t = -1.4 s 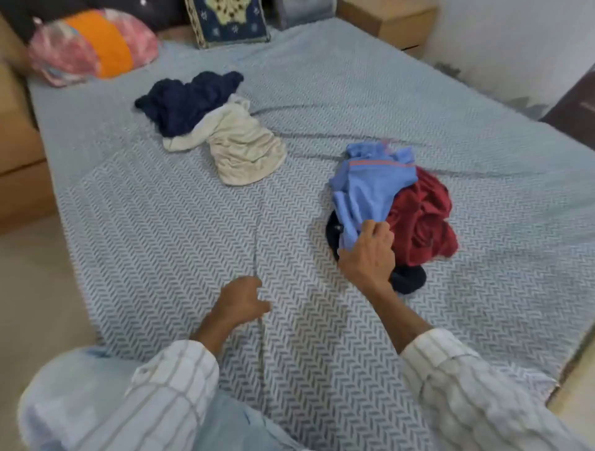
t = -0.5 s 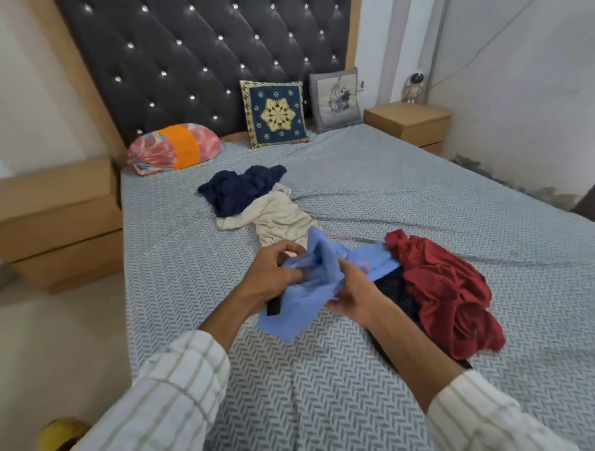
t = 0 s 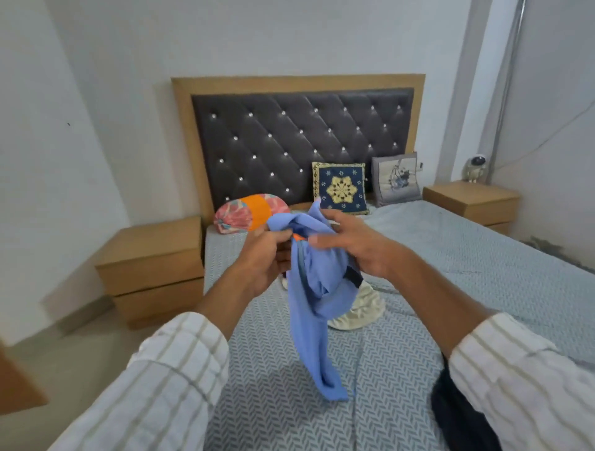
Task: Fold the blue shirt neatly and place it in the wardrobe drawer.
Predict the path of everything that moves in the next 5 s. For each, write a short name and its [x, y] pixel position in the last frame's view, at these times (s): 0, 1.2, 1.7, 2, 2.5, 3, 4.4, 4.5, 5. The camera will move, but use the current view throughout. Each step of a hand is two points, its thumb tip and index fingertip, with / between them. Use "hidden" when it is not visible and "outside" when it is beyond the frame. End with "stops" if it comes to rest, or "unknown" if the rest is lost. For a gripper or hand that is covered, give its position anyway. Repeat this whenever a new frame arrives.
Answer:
blue polo shirt: [316, 284] [268, 303] [272, 317] [295, 345] [296, 317] [323, 363] [315, 353] [313, 369] [314, 387]
left hand: [290, 235]/[298, 231] [205, 218]/[223, 220] [245, 204]/[248, 217] [234, 261]/[233, 261] [221, 223]/[219, 234] [233, 307]/[219, 303] [239, 418]/[241, 415] outside/[242, 447] outside
right hand: [306, 238]/[306, 231] [303, 227]/[310, 223] [315, 213]/[314, 211] [346, 274]/[352, 264] [375, 206]/[373, 226] [414, 313]/[418, 308] [415, 388]/[397, 384] [425, 419]/[405, 415] outside/[388, 450]

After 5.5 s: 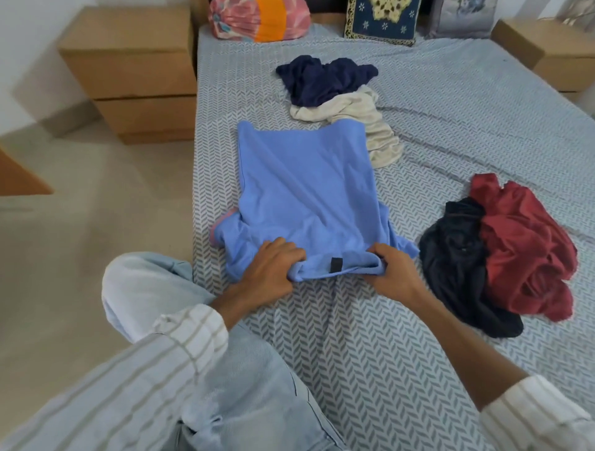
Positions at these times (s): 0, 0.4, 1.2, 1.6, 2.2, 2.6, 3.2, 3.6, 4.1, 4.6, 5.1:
blue polo shirt: [311, 200] [313, 220] [313, 225] [312, 224] [311, 225] [310, 217] [315, 220] [323, 216] [332, 192] [315, 230] [321, 223]
left hand: [296, 278]/[297, 269] [299, 330]/[292, 300] [292, 323]/[286, 329] [290, 315]/[276, 322] [320, 305]/[313, 305] [369, 317]/[365, 311] [361, 324]/[359, 320] [406, 241]/[404, 237] [416, 222]/[417, 213] [336, 231]/[338, 210] [233, 240]/[217, 236]
right hand: [364, 272]/[366, 267] [350, 331]/[353, 294] [352, 311]/[354, 319] [357, 308]/[353, 316] [410, 268]/[410, 269] [421, 245]/[427, 249] [444, 257]/[469, 243] [442, 256]/[456, 251] [441, 259]/[456, 251] [438, 257]/[458, 249] [274, 271]/[280, 261]

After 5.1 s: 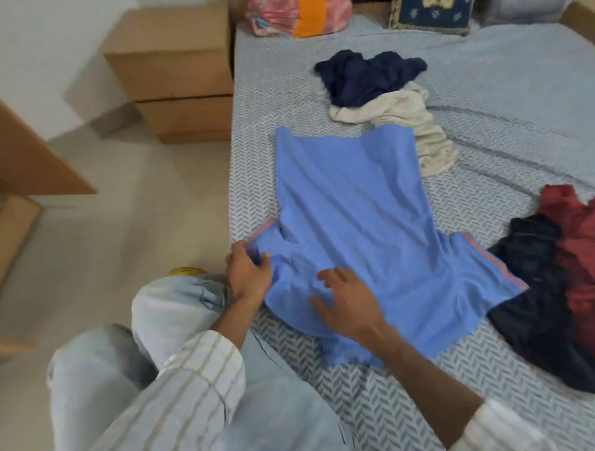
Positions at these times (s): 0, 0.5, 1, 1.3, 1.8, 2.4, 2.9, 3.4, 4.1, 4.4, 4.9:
blue polo shirt: [367, 244] [352, 242] [348, 244] [353, 246] [350, 242] [337, 236] [334, 234] [343, 231] [362, 226] [359, 225] [368, 226]
left hand: [270, 256]/[252, 251] [259, 250]/[254, 246] [244, 254]/[227, 254] [235, 258]/[230, 256] [242, 258]/[244, 238] [264, 236]/[253, 243] [260, 227]/[251, 236] [280, 227]/[281, 212] [422, 139]/[411, 125] [419, 126]/[416, 126] [424, 150]/[422, 138]
right hand: [314, 296]/[320, 283] [281, 322]/[269, 308] [272, 326]/[269, 318] [268, 333]/[262, 313] [293, 299]/[281, 289] [269, 150]/[277, 144] [268, 145]/[275, 138] [345, 166]/[345, 164] [437, 194]/[438, 192] [438, 189]/[439, 191] [430, 190]/[438, 192]

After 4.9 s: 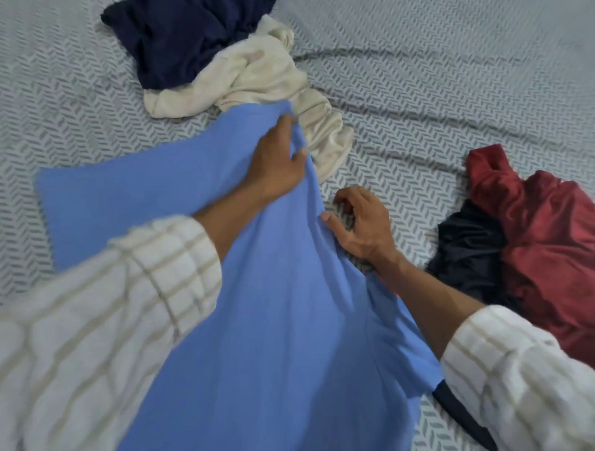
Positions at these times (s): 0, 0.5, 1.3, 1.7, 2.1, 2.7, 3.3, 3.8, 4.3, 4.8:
blue polo shirt: [246, 307] [220, 362] [220, 362] [216, 391] [219, 400] [235, 366] [229, 392] [246, 366] [251, 362] [257, 354]
left hand: [300, 150]/[294, 127] outside/[338, 423] outside outside outside outside outside outside outside outside
right hand: [325, 212]/[338, 206] [397, 303]/[417, 293] [394, 395]/[397, 356] outside outside outside outside [197, 449]/[223, 442] [212, 425]/[221, 417] [254, 397]/[266, 370]

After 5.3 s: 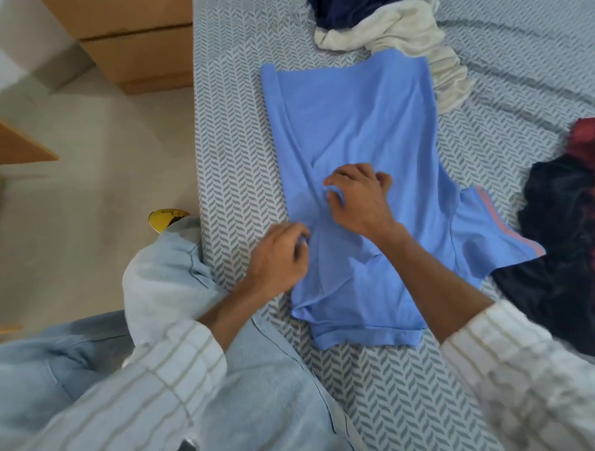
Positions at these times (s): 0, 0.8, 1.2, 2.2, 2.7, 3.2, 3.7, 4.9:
blue polo shirt: [372, 200] [377, 193] [381, 192] [379, 209] [381, 213] [376, 213] [375, 210] [353, 206]
left hand: [302, 243]/[305, 237] [283, 101]/[296, 109] [308, 80]/[318, 73] [325, 295]/[308, 284] [320, 319]/[291, 311] [319, 269]/[285, 289] [373, 249]/[353, 227] [333, 229]/[333, 226]
right hand: [333, 195]/[328, 187] [326, 195]/[334, 195] [332, 196]/[340, 198] [347, 191]/[361, 194] [370, 218]/[374, 226] [425, 209]/[435, 206] [512, 245]/[518, 245] [386, 284]/[379, 247]

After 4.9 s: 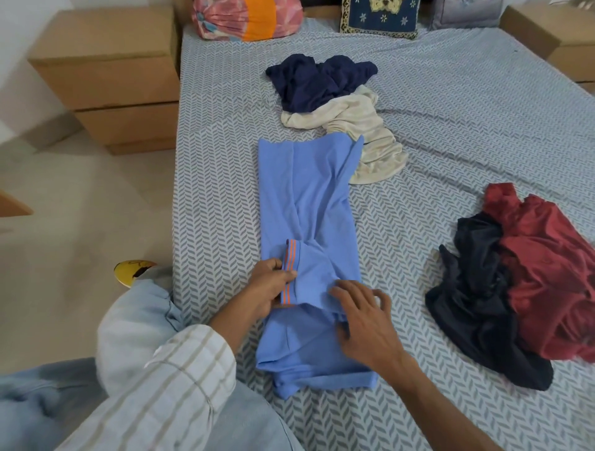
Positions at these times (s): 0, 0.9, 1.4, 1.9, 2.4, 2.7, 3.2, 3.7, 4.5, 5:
left hand: [295, 276]/[294, 274] [306, 256]/[304, 249] [318, 256]/[313, 252] [306, 242]/[301, 253] [307, 251]/[299, 256] [306, 255]/[292, 258] [306, 256]/[290, 259] [306, 255]/[292, 260] [311, 253]/[300, 252] [295, 285]/[276, 270]
right hand: [341, 326]/[334, 292] [353, 259]/[355, 258] [347, 170]/[357, 171] [289, 162]/[301, 165] [293, 164]/[303, 164] [296, 145]/[303, 156] [299, 147]/[302, 148] [295, 136]/[296, 140] [323, 230]/[313, 221] [337, 338]/[339, 280]

